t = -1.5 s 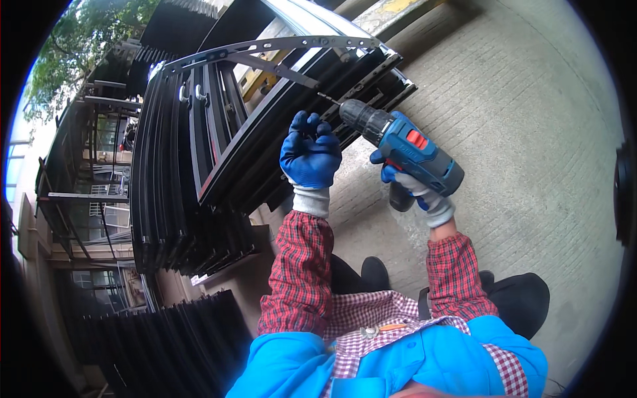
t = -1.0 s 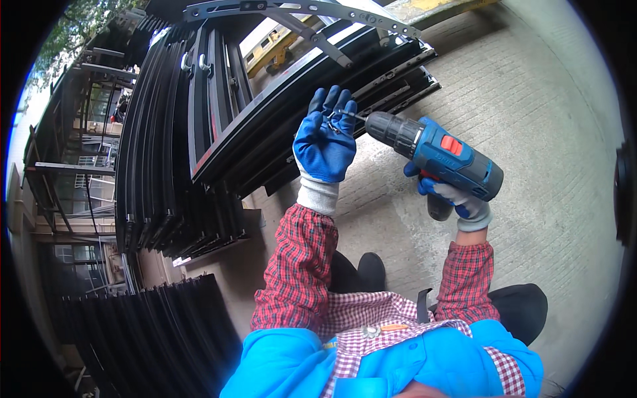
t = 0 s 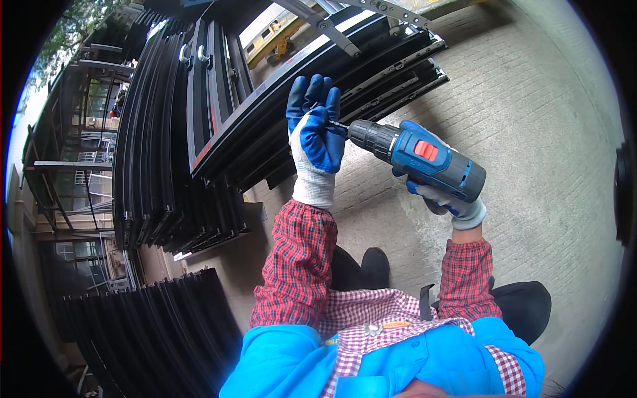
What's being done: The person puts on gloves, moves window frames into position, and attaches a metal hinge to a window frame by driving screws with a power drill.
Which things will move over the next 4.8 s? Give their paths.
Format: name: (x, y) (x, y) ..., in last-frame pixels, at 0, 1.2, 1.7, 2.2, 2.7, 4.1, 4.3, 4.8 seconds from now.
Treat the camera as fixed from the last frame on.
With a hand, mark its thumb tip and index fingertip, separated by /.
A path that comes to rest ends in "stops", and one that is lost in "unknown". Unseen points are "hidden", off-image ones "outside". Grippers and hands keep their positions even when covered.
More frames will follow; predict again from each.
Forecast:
blue cordless power drill: (423, 157) (442, 145) (422, 120) (425, 119) (423, 121) (399, 130) (417, 123) (403, 129)
left hand: (323, 116)/(300, 82) (361, 61)/(367, 56) (398, 66)/(391, 59) (336, 53)/(330, 52) (315, 23)/(313, 26) (325, 22)/(327, 22) (325, 17)/(328, 17) (330, 23)/(332, 26)
right hand: (411, 189)/(418, 139) (415, 165)/(436, 118) (399, 134)/(434, 95) (404, 139)/(428, 98) (397, 136)/(430, 96) (397, 134)/(411, 93) (392, 133)/(419, 94) (372, 136)/(411, 99)

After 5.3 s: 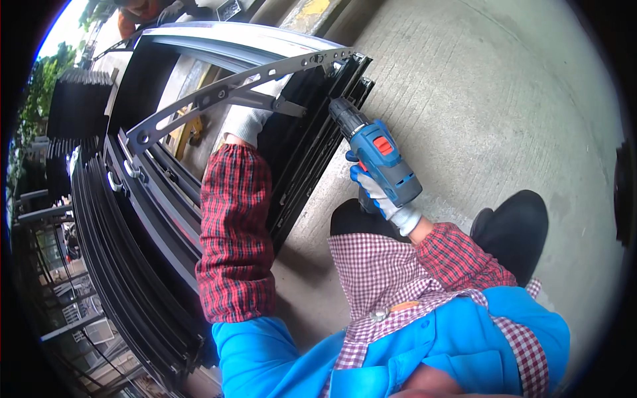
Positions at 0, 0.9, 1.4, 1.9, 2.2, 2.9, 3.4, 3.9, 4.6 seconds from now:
blue cordless power drill: (376, 152) (367, 166) (359, 168) (386, 144) (361, 157) (346, 166) (368, 152) (362, 152) (369, 148)
left hand: (271, 84)/(264, 81) (237, 158)/(237, 157) (236, 160)/(235, 160) (248, 112)/(246, 113) (254, 86)/(253, 85) (227, 95)/(227, 92) (311, 117)/(297, 100) (304, 108)/(309, 111) (298, 96)/(304, 99)
right hand: (371, 166)/(364, 143) (353, 174)/(364, 136) (350, 171)/(364, 140) (366, 164)/(367, 137) (349, 169)/(354, 142) (336, 170)/(343, 139) (355, 162)/(360, 126) (358, 165)/(367, 120) (370, 155)/(365, 115)

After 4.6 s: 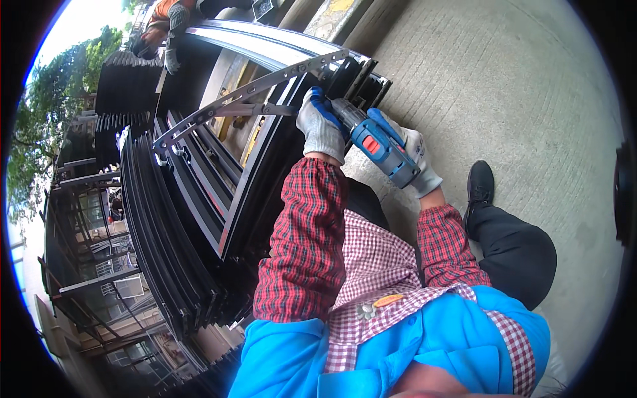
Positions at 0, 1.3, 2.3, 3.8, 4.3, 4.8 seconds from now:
blue cordless power drill: (376, 145) (405, 150) (403, 151) (386, 139) (401, 138) (390, 142)
left hand: (315, 93)/(320, 97) (295, 133)/(309, 108) (306, 135)/(299, 115) (346, 110)/(343, 102) (236, 129)/(234, 120) unknown
right hand: (378, 152)/(374, 114) (410, 166)/(396, 125) (404, 179)/(395, 124) (368, 160)/(380, 115) (398, 148)/(388, 139) (398, 146)/(374, 149)

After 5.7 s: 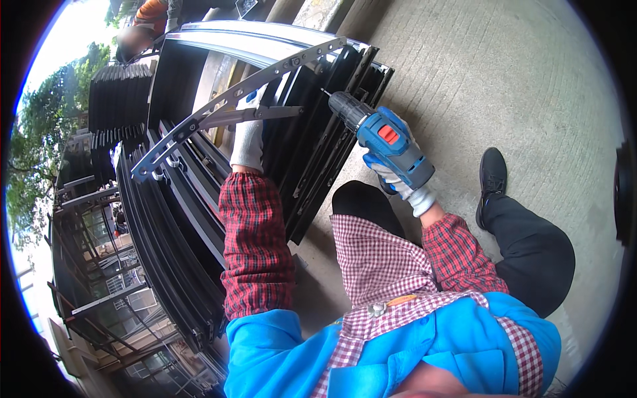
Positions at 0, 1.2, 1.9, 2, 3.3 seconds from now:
blue cordless power drill: (386, 140) (374, 149) (440, 84) (439, 85) (427, 146)
right hand: (374, 146)/(383, 113) (372, 155)/(376, 115) (450, 98)/(447, 75) (452, 97)/(449, 78) (338, 131)/(312, 129)

